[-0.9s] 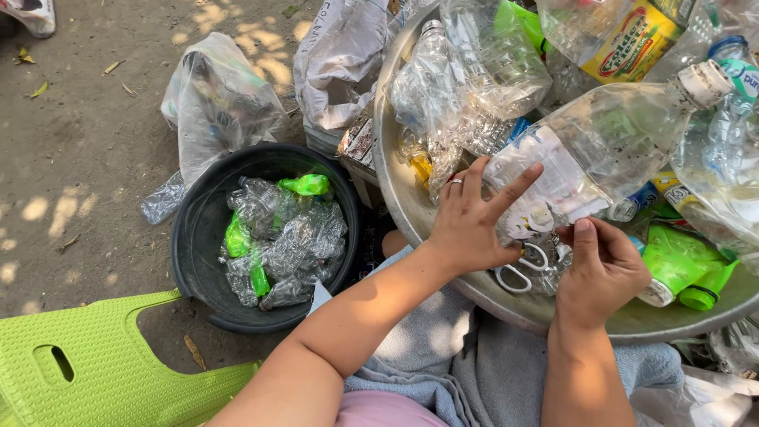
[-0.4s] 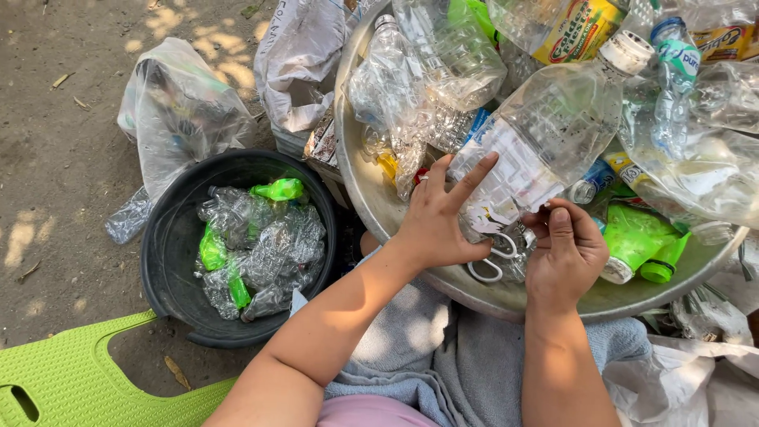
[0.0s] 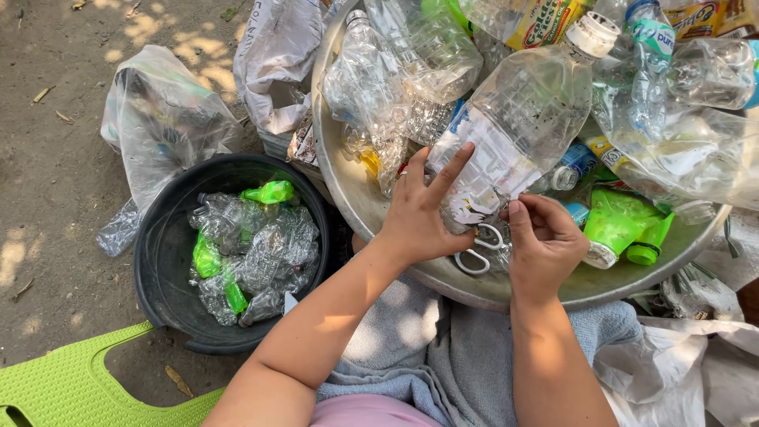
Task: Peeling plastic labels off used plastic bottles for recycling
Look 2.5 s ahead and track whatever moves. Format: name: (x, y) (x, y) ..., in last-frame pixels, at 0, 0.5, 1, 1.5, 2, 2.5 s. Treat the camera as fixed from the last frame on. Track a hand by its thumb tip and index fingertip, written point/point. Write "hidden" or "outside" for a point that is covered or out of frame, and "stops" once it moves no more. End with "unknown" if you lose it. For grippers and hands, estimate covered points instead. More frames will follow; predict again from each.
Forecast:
large clear plastic bottle with white label: (515, 126) (526, 141) (522, 137) (524, 146) (524, 138) (532, 148)
left hand: (471, 233)/(467, 145) (477, 248)/(482, 151) (471, 245)/(476, 152) (473, 252)/(482, 157) (482, 274)/(486, 159) (475, 262)/(487, 164)
right hand: (514, 204)/(522, 201) (526, 207)/(519, 206) (511, 205)/(526, 202) (524, 207)/(524, 203) (534, 206)/(528, 198) (502, 218)/(513, 218)

